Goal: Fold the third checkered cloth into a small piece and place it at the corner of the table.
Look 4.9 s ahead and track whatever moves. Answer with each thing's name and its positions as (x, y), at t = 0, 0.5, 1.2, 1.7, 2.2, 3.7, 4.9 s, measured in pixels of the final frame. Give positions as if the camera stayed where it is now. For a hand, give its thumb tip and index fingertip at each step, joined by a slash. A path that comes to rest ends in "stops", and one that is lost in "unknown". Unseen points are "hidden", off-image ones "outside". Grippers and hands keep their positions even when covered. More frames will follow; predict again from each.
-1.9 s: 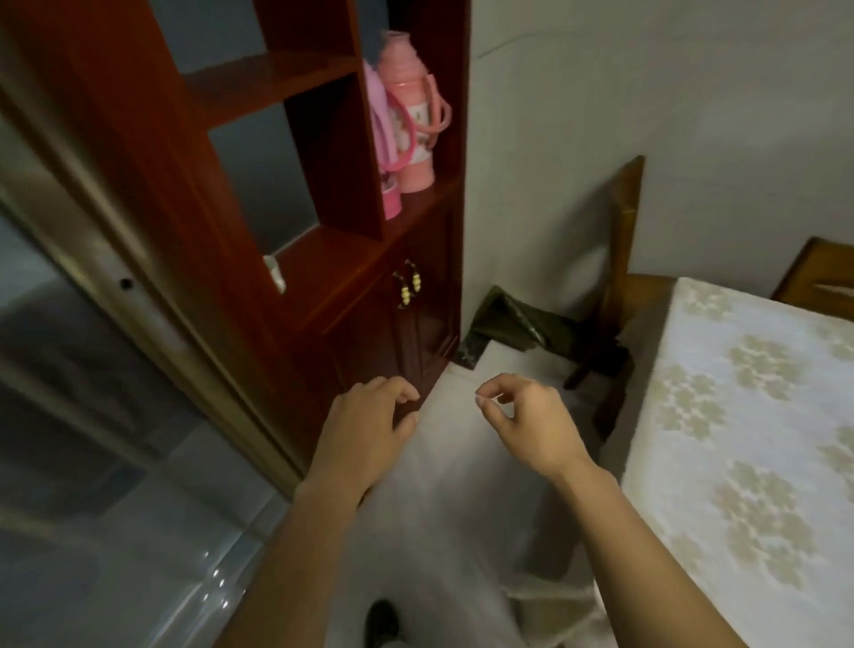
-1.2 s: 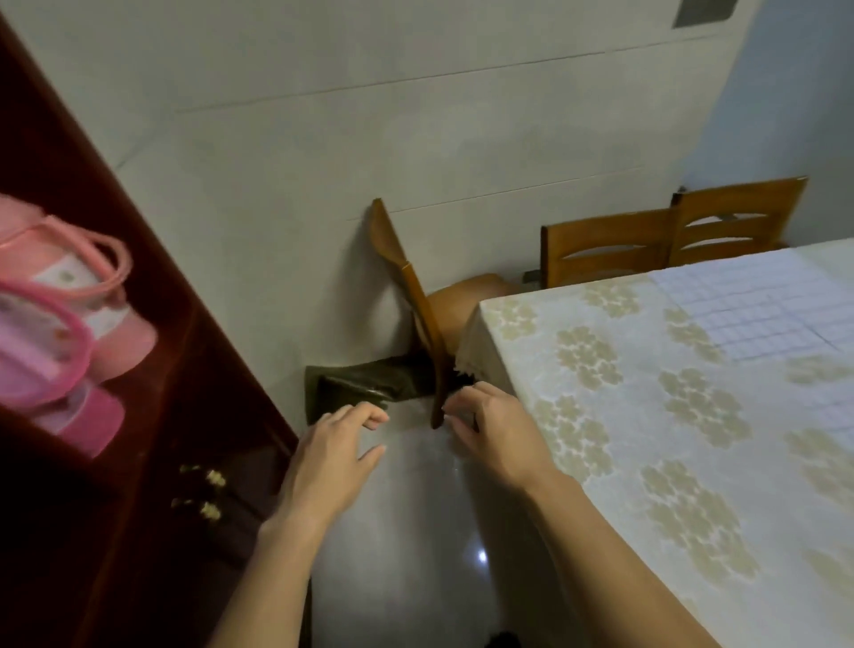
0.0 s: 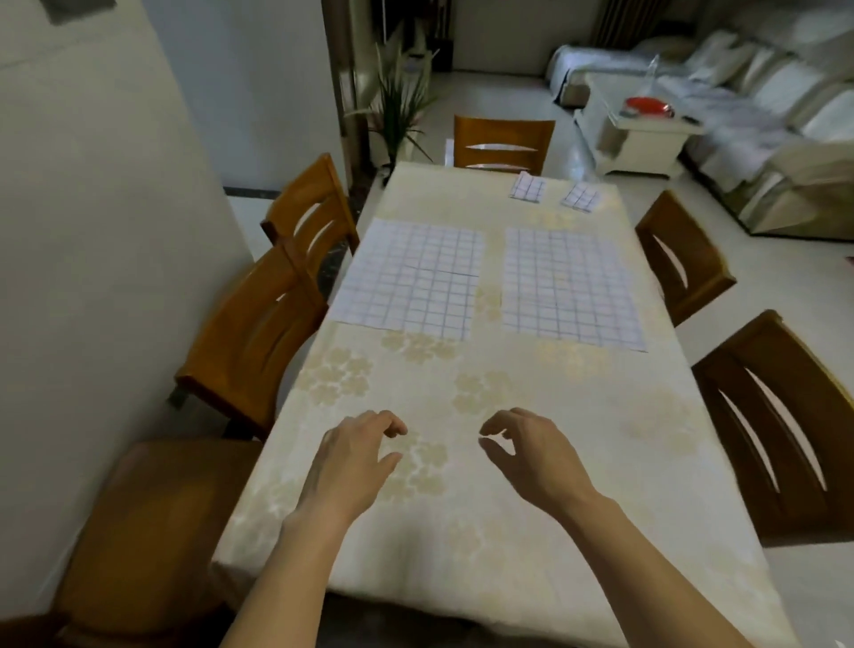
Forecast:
white checkered cloth: (411, 278) (411, 278) (415, 271) (412, 279) (402, 312) (405, 360) (443, 427)
left hand: (400, 447)/(404, 427) (377, 377)/(374, 356) (376, 316)/(369, 295) (373, 319)/(368, 299) (359, 370)/(352, 343) (379, 402)/(377, 409) (455, 516)/(452, 466)
right hand: (480, 436)/(480, 430) (442, 370)/(443, 365) (423, 307)/(435, 291) (416, 318)/(432, 300) (410, 366)/(428, 342) (460, 400)/(483, 401) (538, 517)/(552, 503)

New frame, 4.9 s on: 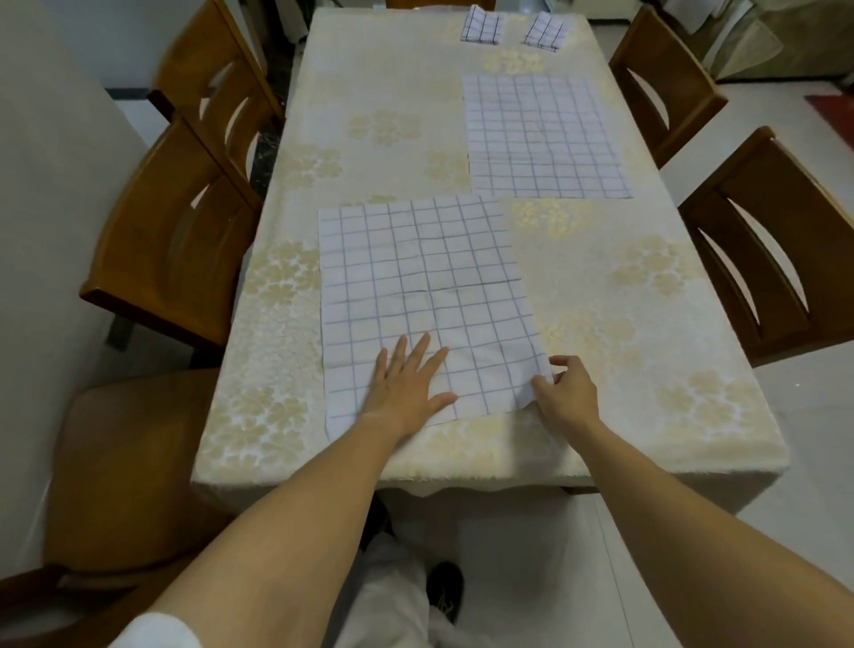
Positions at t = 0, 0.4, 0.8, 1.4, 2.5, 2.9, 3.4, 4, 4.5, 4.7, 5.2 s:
white checkered cloth: (424, 307) (415, 326) (432, 323) (444, 332) (458, 325) (451, 329) (458, 328) (460, 325) (460, 327) (457, 322) (431, 312)
left hand: (452, 391)/(441, 344) (497, 379)/(460, 355) (449, 351)/(431, 316) (476, 381)/(437, 352) (410, 282)/(399, 251) (384, 269)/(375, 241) (436, 274)/(426, 246) (485, 295)/(467, 266) (456, 300)/(441, 270) stops
right hand: (538, 377)/(551, 362) (557, 345)/(588, 328) (458, 386)/(500, 351) (464, 344)/(475, 305) (503, 295)/(519, 267) (508, 294)/(530, 271) (470, 262)/(483, 243) (571, 316)/(595, 331) (570, 299)/(583, 309) (569, 265)/(571, 284) (487, 232)/(481, 260)

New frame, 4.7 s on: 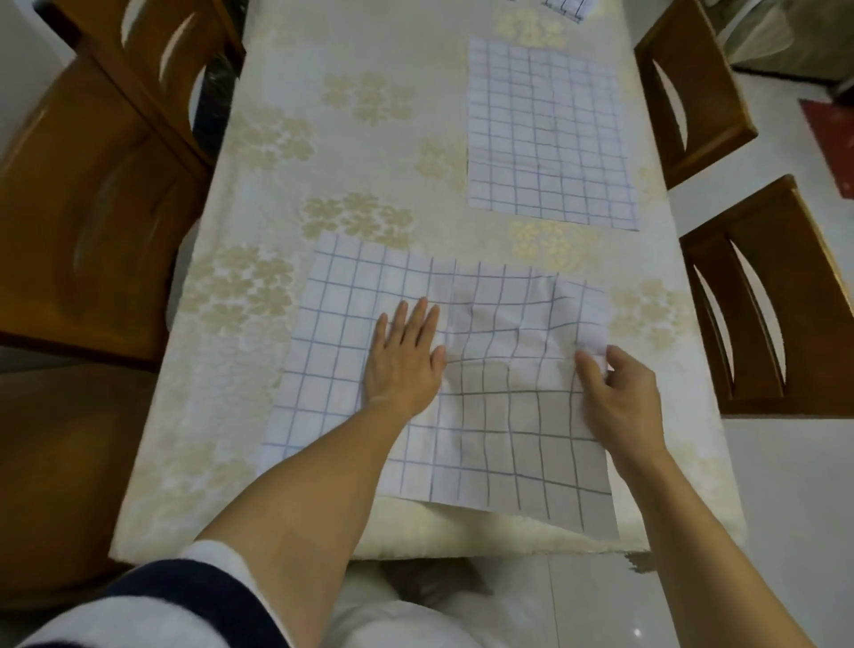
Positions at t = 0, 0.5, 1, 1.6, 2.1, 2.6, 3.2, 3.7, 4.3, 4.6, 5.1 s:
white checkered cloth: (440, 381) (413, 375) (370, 362) (350, 374) (356, 367) (367, 362) (363, 359) stops
left hand: (439, 343)/(427, 303) (442, 345)/(427, 304) (393, 297)/(398, 298) (292, 304)/(310, 309) (288, 342)/(281, 323) (348, 354)/(343, 313) (337, 350)/(335, 312) (391, 370)/(389, 328) (428, 425)/(425, 379) (427, 429)/(427, 382) (420, 435)/(419, 380)
right hand: (580, 350)/(576, 365) (496, 318)/(484, 353) (410, 313)/(401, 350) (309, 335)/(320, 308) (366, 400)/(391, 355) (368, 393)/(395, 351) (372, 396)/(391, 351) (410, 317)/(428, 289) (433, 342)/(442, 307) (433, 343)/(443, 308) (437, 290)/(447, 262)

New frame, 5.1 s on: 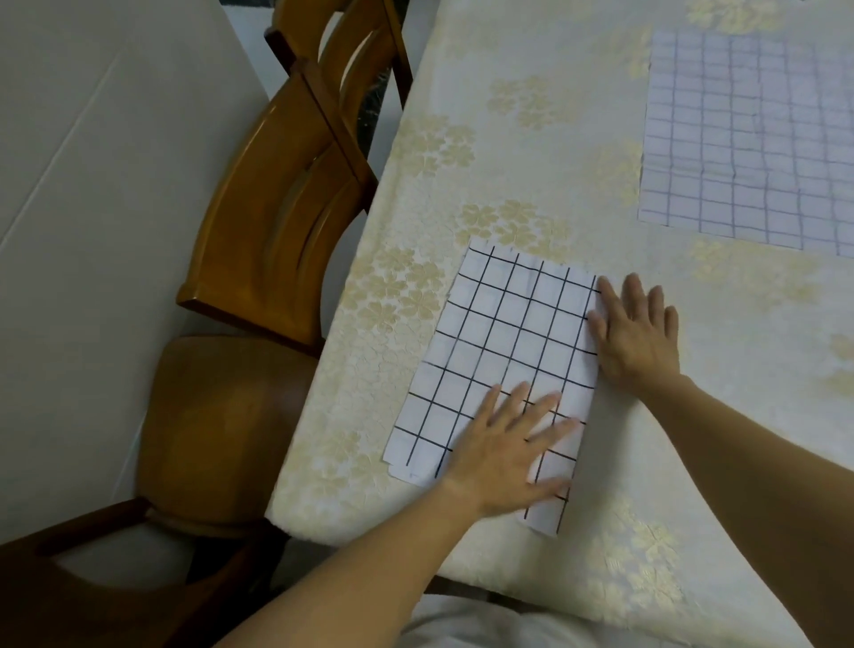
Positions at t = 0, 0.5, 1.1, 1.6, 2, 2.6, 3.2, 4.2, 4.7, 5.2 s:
white checkered cloth: (499, 377) (506, 375) (500, 375) (502, 376) (506, 376) (511, 378) (507, 377) (569, 398) (616, 349) (621, 351)
left hand: (565, 471)/(568, 409) (497, 370)/(488, 322) (535, 442)/(531, 390) (573, 450)/(591, 407) (586, 442)/(589, 386) (624, 337)/(635, 298) (589, 404)/(604, 376) (573, 295)/(558, 283) (526, 266)/(522, 246) (470, 355)/(470, 322)
right hand: (595, 312)/(608, 281) (548, 322)/(567, 283) (574, 399)/(583, 362) (562, 489)/(582, 444) (567, 508)/(592, 461) (569, 510)/(585, 462) (580, 404)/(587, 416) (680, 396)/(680, 402) (641, 317)/(662, 278) (474, 405)/(493, 364)

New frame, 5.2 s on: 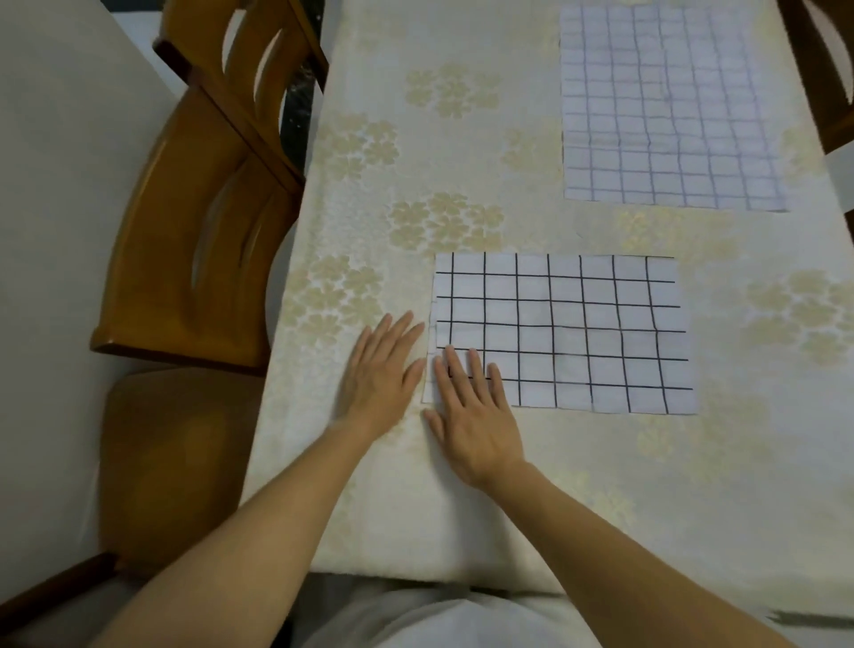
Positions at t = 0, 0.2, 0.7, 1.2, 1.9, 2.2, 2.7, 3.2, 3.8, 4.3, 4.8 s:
white checkered cloth: (560, 331) (556, 331) (549, 331) (543, 337) (546, 337) (543, 341) (541, 337) (540, 340) (549, 337) (555, 338) (565, 338)
left hand: (418, 356)/(415, 323) (419, 356)/(416, 323) (416, 355)/(417, 324) (418, 358)/(419, 327) (469, 325)/(480, 294) (511, 320)/(517, 284) (514, 317)/(517, 279) (519, 324)/(519, 285) (522, 322)/(521, 284) (523, 324)/(522, 282) (502, 294)/(488, 251)
right hand: (427, 406)/(442, 361) (417, 403)/(436, 355) (438, 405)/(456, 361) (428, 403)/(441, 362) (426, 407)/(436, 374) (427, 411)/(438, 374) (663, 385)/(697, 369) (692, 385)/(716, 370) (703, 378)/(721, 362) (571, 337)/(582, 303) (575, 340)/(587, 304)

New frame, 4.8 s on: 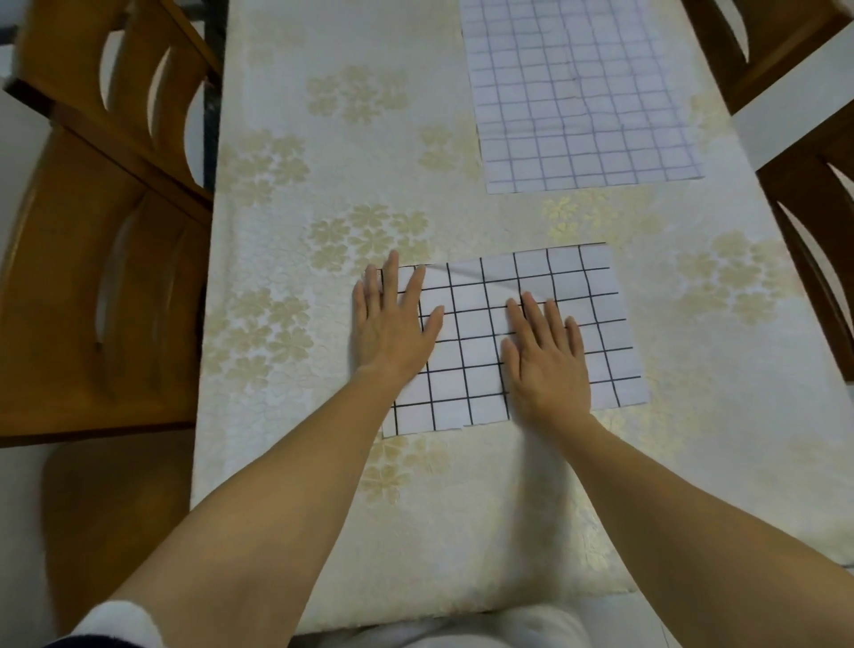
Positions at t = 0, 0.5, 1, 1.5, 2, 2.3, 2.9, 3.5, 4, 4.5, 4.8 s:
left hand: (435, 304)/(414, 261) (480, 323)/(477, 283) (477, 329)/(460, 280) (486, 322)/(468, 274) (481, 322)/(469, 276) (480, 318)/(468, 276) (433, 293)/(410, 251) (471, 338)/(449, 294) (337, 352)/(337, 321) (356, 357)/(352, 323) (359, 358)/(355, 325)
right hand: (514, 341)/(521, 301) (508, 331)/(517, 300) (419, 290)/(419, 267) (469, 294)/(469, 262) (551, 252)/(572, 217) (490, 300)/(495, 260) (489, 299)/(496, 260) (487, 302)/(495, 262) (474, 295)/(488, 256) (471, 301)/(488, 259) (471, 304)/(488, 263)

